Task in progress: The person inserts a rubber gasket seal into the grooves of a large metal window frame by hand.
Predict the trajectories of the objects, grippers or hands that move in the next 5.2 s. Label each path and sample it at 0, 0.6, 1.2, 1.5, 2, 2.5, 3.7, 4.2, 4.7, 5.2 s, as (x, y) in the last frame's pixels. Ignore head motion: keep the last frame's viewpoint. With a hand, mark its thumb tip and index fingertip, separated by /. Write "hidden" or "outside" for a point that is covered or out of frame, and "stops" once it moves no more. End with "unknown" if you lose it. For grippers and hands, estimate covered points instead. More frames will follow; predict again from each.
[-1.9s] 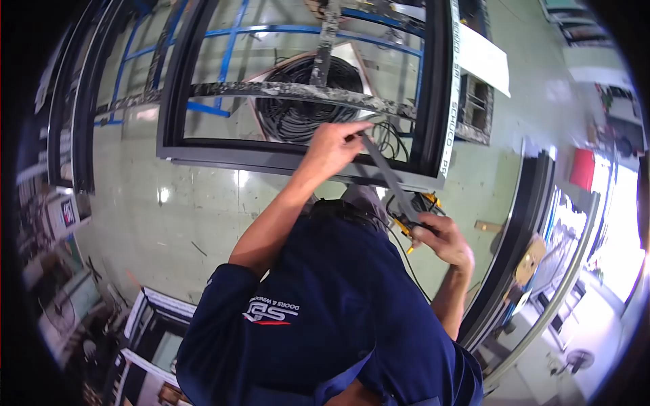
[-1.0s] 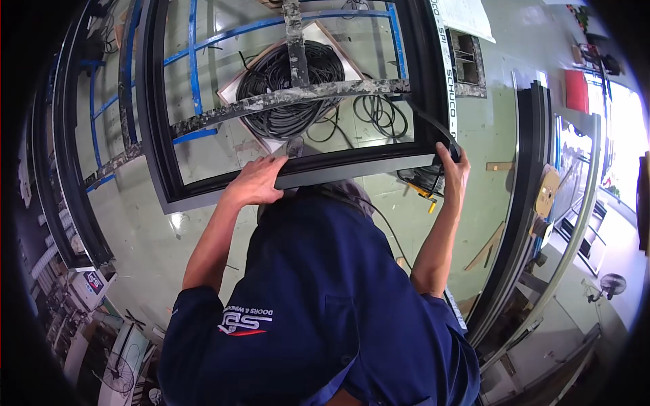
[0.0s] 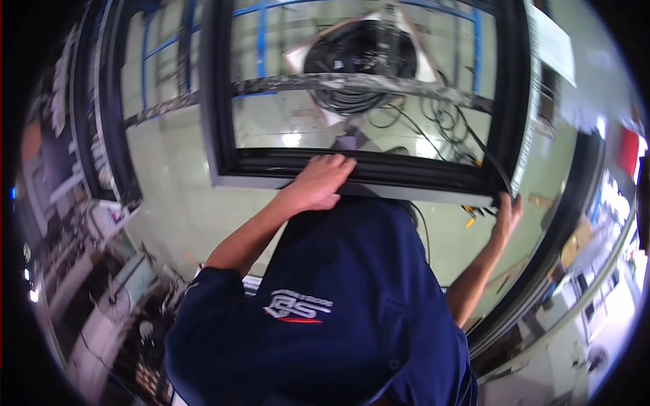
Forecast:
large dark metal window frame: (366, 81) (355, 90) (366, 93) (366, 93) (358, 33) (332, 74) (286, 108) stops
black rubber gasket strip: (498, 173) (494, 174) (473, 200) (452, 203) (476, 201) (447, 192) (327, 231) (225, 211) (220, 145) (219, 149)
left hand: (332, 195)/(351, 161) (323, 193)/(342, 161) (416, 216)/(426, 209) (426, 217)/(431, 204) (222, 148)/(217, 138) (216, 160)/(208, 139) (275, 246)/(283, 237) (194, 217)/(195, 213) (182, 148)/(179, 152) (193, 147)/(189, 143)
right hand: (505, 191)/(506, 190) (499, 193)/(501, 198) (481, 233)/(473, 228) (443, 227)/(441, 218) (464, 225)/(463, 224) (439, 212)/(438, 211) (377, 211)/(381, 217) (254, 216)/(262, 206) (266, 150)/(269, 148) (247, 153)/(252, 145)

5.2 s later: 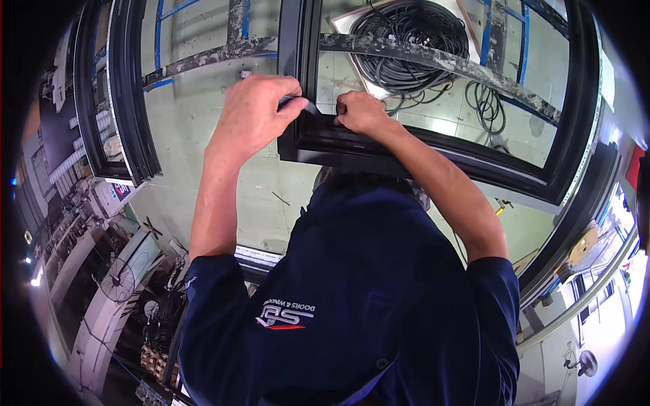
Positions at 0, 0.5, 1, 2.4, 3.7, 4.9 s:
left hand: (301, 102)/(292, 95) (301, 115)/(293, 111) (304, 121)/(297, 118) (300, 116)/(299, 106) (300, 109)/(300, 102) (300, 108)/(301, 102)
right hand: (338, 121)/(343, 113) (343, 112)/(343, 107) (335, 114)/(337, 110) (376, 120)/(379, 120) (461, 142)/(454, 135) (429, 135)/(424, 131)

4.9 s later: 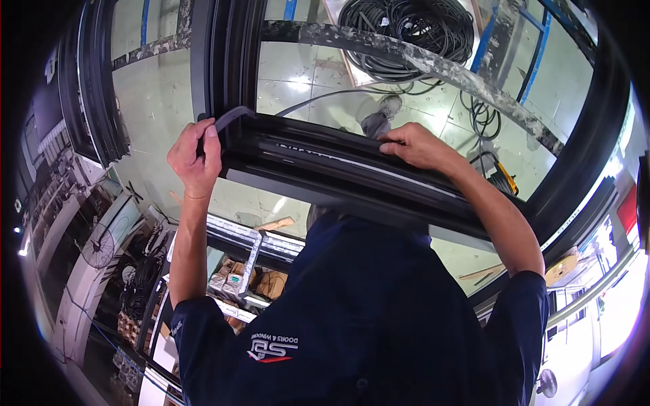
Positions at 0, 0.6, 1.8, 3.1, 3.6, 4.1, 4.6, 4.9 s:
large dark metal window frame: (411, 96) (411, 96) (411, 96) (403, 79) outside hidden hidden hidden
black rubber gasket strip: (232, 116) (230, 115) (235, 122) (226, 120) (228, 119) (208, 128) stops
left hand: (209, 125)/(210, 119) (210, 125)/(210, 119) (214, 128)/(214, 121) (218, 131)/(214, 107) (218, 132)/(206, 103) (217, 135)/(191, 95) (215, 138)/(194, 108) (213, 140)/(194, 110)
right hand: (383, 149)/(380, 142) (341, 138)/(348, 136) (275, 122)/(287, 118) (263, 122)/(276, 117) (269, 123)/(274, 119) (572, 175)/(601, 200) (578, 175)/(587, 177) (577, 177)/(584, 175)

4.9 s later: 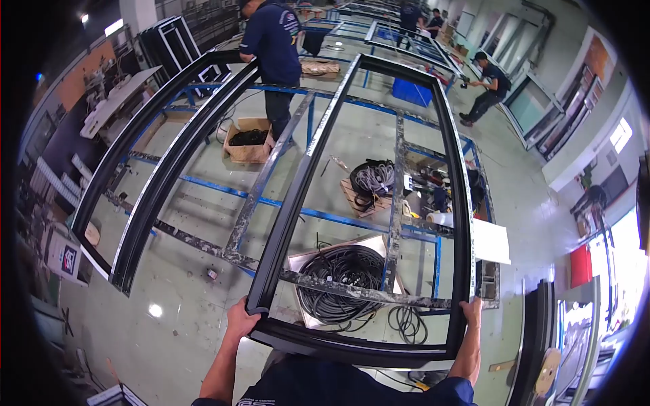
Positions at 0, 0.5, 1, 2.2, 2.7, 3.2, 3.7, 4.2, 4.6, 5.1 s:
large dark metal window frame: (371, 193) (390, 196) (393, 208) (340, 250) stops
black rubber gasket strip: (258, 311) (261, 309) (261, 311) (285, 305) (286, 299) (279, 307) (297, 314) (258, 320) (243, 321) (214, 334)
left hand: (259, 315)/(248, 297) (260, 311)/(254, 298) (263, 314)/(257, 300) (273, 306)/(269, 301) (267, 299)/(267, 293) (270, 300)/(269, 295) (278, 308)/(275, 300) (245, 318)/(257, 314) (244, 316)/(256, 313) (276, 303)/(278, 297)
right hand: (462, 304)/(468, 299) (463, 299)/(470, 294) (463, 299)/(470, 292) (296, 323)/(298, 316) (293, 328)/(293, 325) (368, 344)/(374, 344) (323, 333)/(322, 322) (230, 345)/(242, 338) (239, 358)/(246, 355) (241, 384)/(243, 377)

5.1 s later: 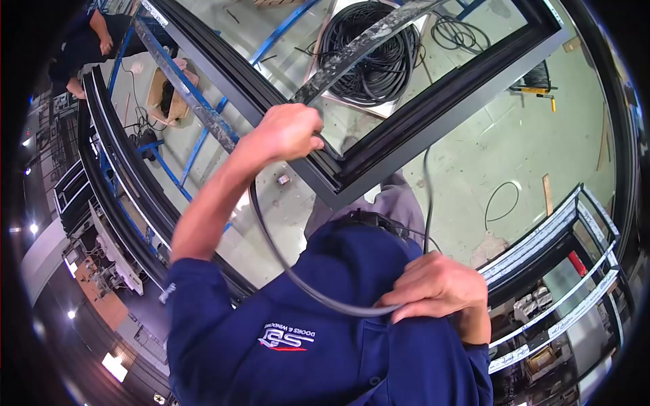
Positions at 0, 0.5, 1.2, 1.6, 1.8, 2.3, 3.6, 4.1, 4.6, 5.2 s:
black rubber gasket strip: (300, 284) (245, 163) (273, 145) (274, 145) (275, 144) (282, 145) (307, 142) (300, 149) (308, 151) (296, 148)
left hand: (316, 140)/(311, 132) (310, 131)/(314, 130) (321, 143)/(327, 137) (322, 148)/(327, 141) (330, 153)/(330, 145) (347, 154)/(340, 145) (446, 80)/(440, 78) (426, 97)/(413, 105) (447, 81)/(434, 90) (396, 125)/(392, 127)
right hand: (394, 311)/(388, 294) (288, 205)/(298, 201) (295, 179)/(310, 187) (293, 178)/(308, 190) (295, 176)/(308, 189) (299, 177)/(311, 185) (312, 175)/(318, 190) stops

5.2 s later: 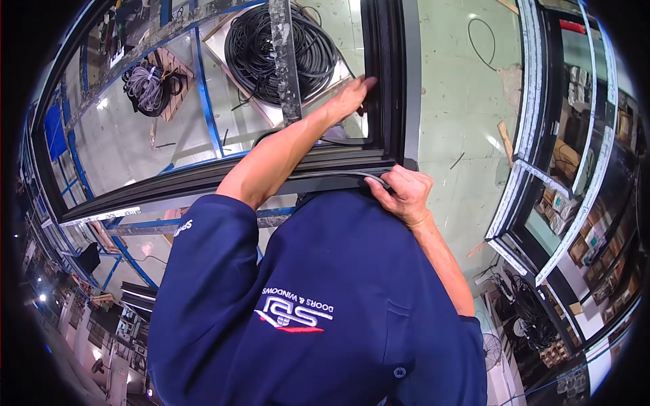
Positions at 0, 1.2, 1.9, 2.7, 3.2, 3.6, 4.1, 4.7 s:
black rubber gasket strip: (340, 174) (342, 170) (341, 164) (331, 168) (328, 172) (303, 210) (337, 208) (329, 128)
left hand: (376, 79)/(372, 83) (354, 149)/(347, 142) (359, 148)/(348, 140) (330, 150)/(327, 144) (330, 149)/(323, 141) (326, 146)/(315, 139) (320, 145)/(317, 136) (319, 138)/(320, 128)
right hand: (369, 179)/(388, 184) (370, 178)/(388, 183) (370, 188)/(388, 190) (370, 189)/(389, 192) (374, 195)/(388, 192) (342, 238)/(338, 227) (364, 238)/(357, 226) (332, 134)/(332, 130)

